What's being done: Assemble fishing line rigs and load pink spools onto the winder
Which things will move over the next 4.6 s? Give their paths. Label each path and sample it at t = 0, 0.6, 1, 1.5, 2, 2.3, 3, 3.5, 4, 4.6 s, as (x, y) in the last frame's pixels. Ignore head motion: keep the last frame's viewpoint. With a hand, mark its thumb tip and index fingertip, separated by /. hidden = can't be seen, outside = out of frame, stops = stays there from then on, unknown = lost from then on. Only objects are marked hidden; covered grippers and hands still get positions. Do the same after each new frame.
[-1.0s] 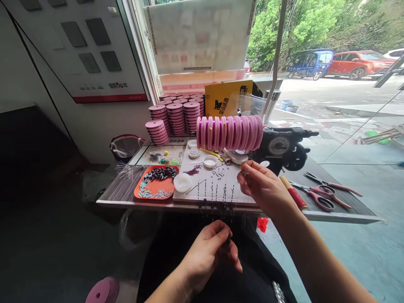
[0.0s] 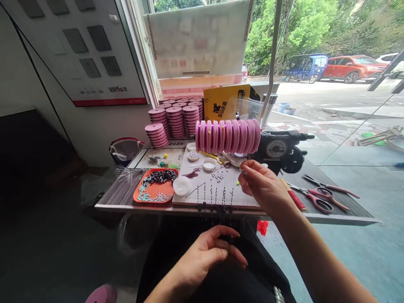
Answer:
fishing line rig with black beads: (230, 239) (244, 184) (236, 219) (233, 224) (231, 225) (228, 222) (225, 227) (226, 230) (227, 214) (227, 212)
left hand: (235, 254)/(240, 239) (248, 182)/(244, 189) (238, 214)/(233, 221) (235, 221)/(232, 227) (232, 223)/(230, 228) (230, 222)/(230, 232) (226, 227)/(227, 235) (225, 230)/(226, 236) (230, 215)/(235, 216) (231, 215)/(233, 217)
right hand: (243, 166)/(245, 171) (244, 171)/(246, 178) (240, 171)/(245, 177) (239, 170)/(243, 176) (240, 170)/(242, 176) (240, 169)/(242, 175) (240, 169)/(242, 175) (239, 169)/(243, 175) (229, 205)/(232, 213) (230, 209)/(232, 215)

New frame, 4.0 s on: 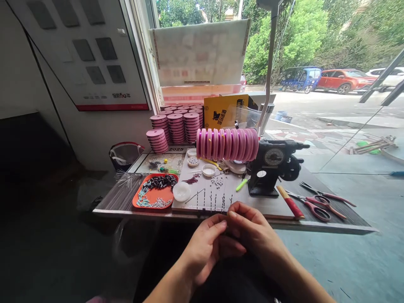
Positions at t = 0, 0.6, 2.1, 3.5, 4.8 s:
fishing line rig with black beads: (227, 221) (227, 219) (238, 227) (248, 185) (236, 220)
left hand: (230, 222)/(235, 223) (231, 222)/(233, 224) (239, 226)/(241, 242) (250, 196)/(259, 198) (238, 220)/(237, 233)
right hand: (229, 211)/(232, 220) (231, 215)/(232, 222) (253, 175)/(253, 181) (251, 168)/(253, 174) (248, 171)/(252, 179)

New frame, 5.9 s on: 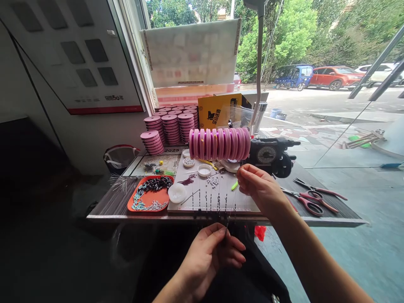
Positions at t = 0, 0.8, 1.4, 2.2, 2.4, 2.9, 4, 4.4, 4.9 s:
fishing line rig with black beads: (227, 228) (228, 235) (240, 184) (245, 185) (244, 204) (236, 215) stops
left hand: (227, 228)/(228, 239) (228, 253)/(235, 232) (238, 194)/(249, 195) (248, 186)/(247, 190) (246, 207)/(244, 214) (242, 216)/(244, 219) (236, 219)/(242, 222) (237, 218)/(241, 220) (238, 216)/(242, 221)
right hand: (240, 170)/(244, 178) (242, 170)/(244, 176) (241, 170)/(245, 176) (243, 167)/(245, 176) (245, 171)/(246, 179) (239, 205)/(239, 216) (235, 205)/(236, 215) (236, 211)/(235, 216) (237, 205)/(236, 211)

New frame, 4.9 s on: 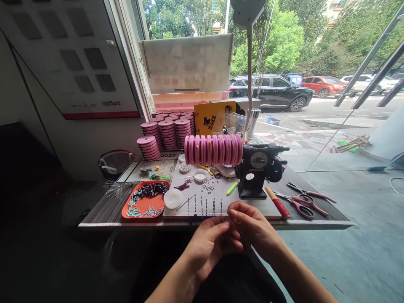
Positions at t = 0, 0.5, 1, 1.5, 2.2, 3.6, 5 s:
fishing line rig with black beads: (229, 220) (229, 218) (235, 249) (239, 239) (252, 234) (240, 223) hidden
left hand: (233, 222)/(237, 226) (222, 217)/(235, 221) (205, 215)/(224, 214) (198, 215)/(218, 210) (205, 213)/(219, 209) (201, 209)/(222, 203) (207, 148)/(208, 138)
right hand: (231, 210)/(231, 216) (235, 208)/(227, 207) (238, 257)/(232, 231) (245, 250)/(236, 250) (255, 244)/(247, 259) (245, 255)/(239, 245) (211, 133)/(218, 147)

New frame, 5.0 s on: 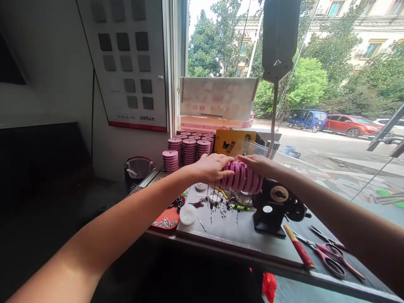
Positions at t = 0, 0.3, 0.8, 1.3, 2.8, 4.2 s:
left hand: (234, 171)/(234, 161) (232, 178)/(235, 162) (237, 162)/(231, 167) (237, 167)/(233, 163) (231, 162)/(227, 163) (248, 181)/(241, 167)
right hand: (238, 157)/(242, 171) (239, 158)/(246, 170) (239, 152)/(241, 161) (238, 161)/(236, 165) (230, 177)/(230, 180) (230, 215)/(223, 215)

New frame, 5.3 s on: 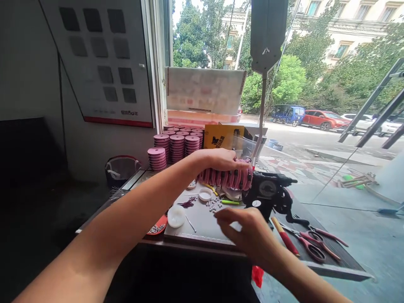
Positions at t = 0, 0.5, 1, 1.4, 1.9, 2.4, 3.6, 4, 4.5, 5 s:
right hand: (221, 220)/(214, 223) (256, 185)/(254, 185) (253, 187)/(253, 187) (251, 184)/(250, 186) (254, 182)/(253, 186) (253, 183)/(256, 189) (228, 216)/(221, 212) (237, 223)/(228, 220) (235, 230)/(229, 234) (282, 200)/(281, 207)

